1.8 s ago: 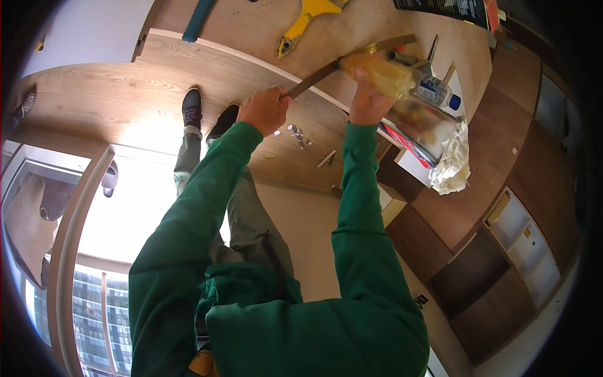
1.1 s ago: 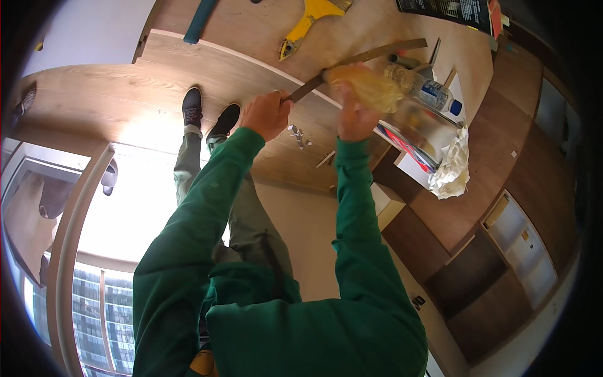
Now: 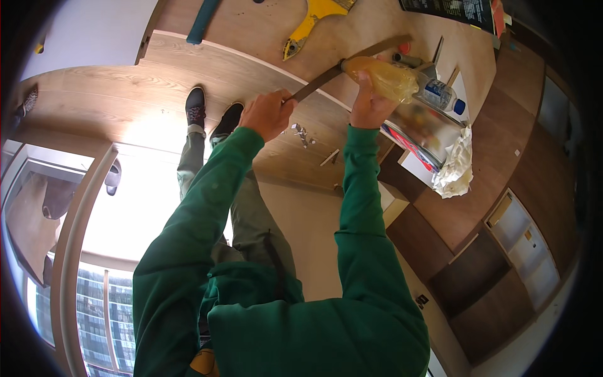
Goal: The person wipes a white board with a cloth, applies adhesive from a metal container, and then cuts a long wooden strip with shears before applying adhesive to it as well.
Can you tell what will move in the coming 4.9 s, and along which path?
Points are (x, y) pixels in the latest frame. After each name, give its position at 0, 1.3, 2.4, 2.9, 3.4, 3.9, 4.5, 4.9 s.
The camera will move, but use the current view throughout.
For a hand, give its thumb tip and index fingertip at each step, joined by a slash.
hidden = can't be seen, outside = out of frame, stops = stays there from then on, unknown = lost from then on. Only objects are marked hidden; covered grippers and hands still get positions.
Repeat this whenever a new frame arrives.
long brown wooden edging strip: (332, 73) (336, 61) (336, 63) (339, 62) (337, 65) (341, 59) stops
plastic bottle of yellow adhesive: (382, 77) (364, 84) (369, 79) (374, 77) (388, 74) (392, 84) (384, 75) (390, 71)
left hand: (290, 103)/(285, 107) (302, 88)/(296, 95) (301, 88)/(295, 96) (302, 89)/(297, 96) (286, 100)/(283, 103) (303, 89)/(298, 95) stops
right hand: (360, 74)/(367, 66) (348, 81)/(366, 69) (351, 75)/(360, 65) (355, 74)/(371, 63) (370, 69)/(391, 62) (382, 79)/(404, 72) (361, 72)/(386, 62) (367, 69)/(387, 59)

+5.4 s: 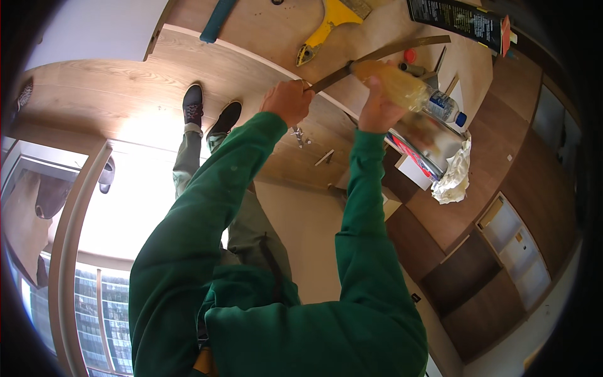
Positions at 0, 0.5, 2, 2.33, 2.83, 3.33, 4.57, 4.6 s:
plastic bottle of yellow adhesive: (391, 83) (373, 97) (377, 96) (373, 96) (369, 94) (392, 84) (381, 96) (383, 93)
right hand: (371, 78)/(392, 69) (360, 90)/(381, 78) (359, 91)/(385, 80) (354, 92)/(375, 80) (348, 91)/(369, 75) (374, 77)/(395, 67) (365, 90)/(387, 81) (366, 88)/(389, 79)

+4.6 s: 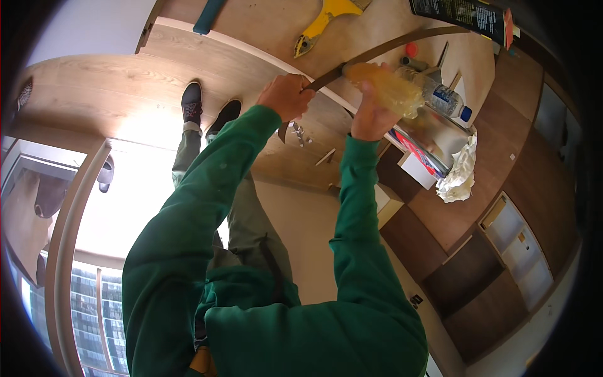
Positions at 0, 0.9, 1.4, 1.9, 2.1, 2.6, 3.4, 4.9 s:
plastic bottle of yellow adhesive: (385, 87) (391, 83) (398, 76) (400, 83) (377, 96) (401, 93) (390, 87) (385, 92)
left hand: (312, 93)/(305, 97) (312, 95)/(305, 100) (312, 94)/(304, 100) (311, 94)/(305, 100) (310, 94)/(304, 99) (299, 111)/(292, 111) (312, 90)/(309, 95) (312, 92)/(309, 96)
right hand: (368, 81)/(392, 72) (372, 77)/(394, 67) (378, 70)/(407, 63) (381, 78)/(401, 70) (363, 89)/(388, 78) (386, 87)/(412, 83) (367, 82)/(391, 72) (368, 84)/(390, 73)

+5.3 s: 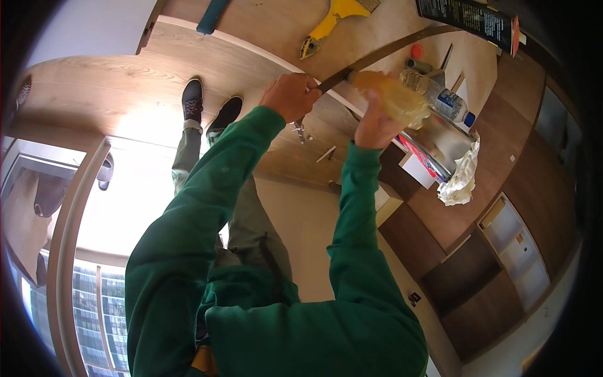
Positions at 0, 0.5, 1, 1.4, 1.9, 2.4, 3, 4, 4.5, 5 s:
plastic bottle of yellow adhesive: (392, 96) (418, 92) (384, 102) (375, 102) (386, 103) (402, 85) (394, 96) (374, 102) (393, 97) (378, 105)
left hand: (317, 93)/(310, 93) (314, 109)/(304, 109) (322, 94)/(310, 99) (321, 94)/(310, 99) (321, 94)/(311, 98) (320, 96)/(310, 99) (308, 106)/(303, 108) (310, 94)/(308, 91) (312, 95)/(312, 93) (307, 93)/(310, 92)
right hand: (374, 88)/(397, 79) (403, 82)/(427, 80) (368, 95)/(392, 85) (358, 97)/(379, 85) (369, 94)/(386, 83) (377, 79)/(403, 71) (373, 89)/(397, 81) (358, 94)/(386, 81) (368, 93)/(393, 82) (358, 101)/(379, 88)

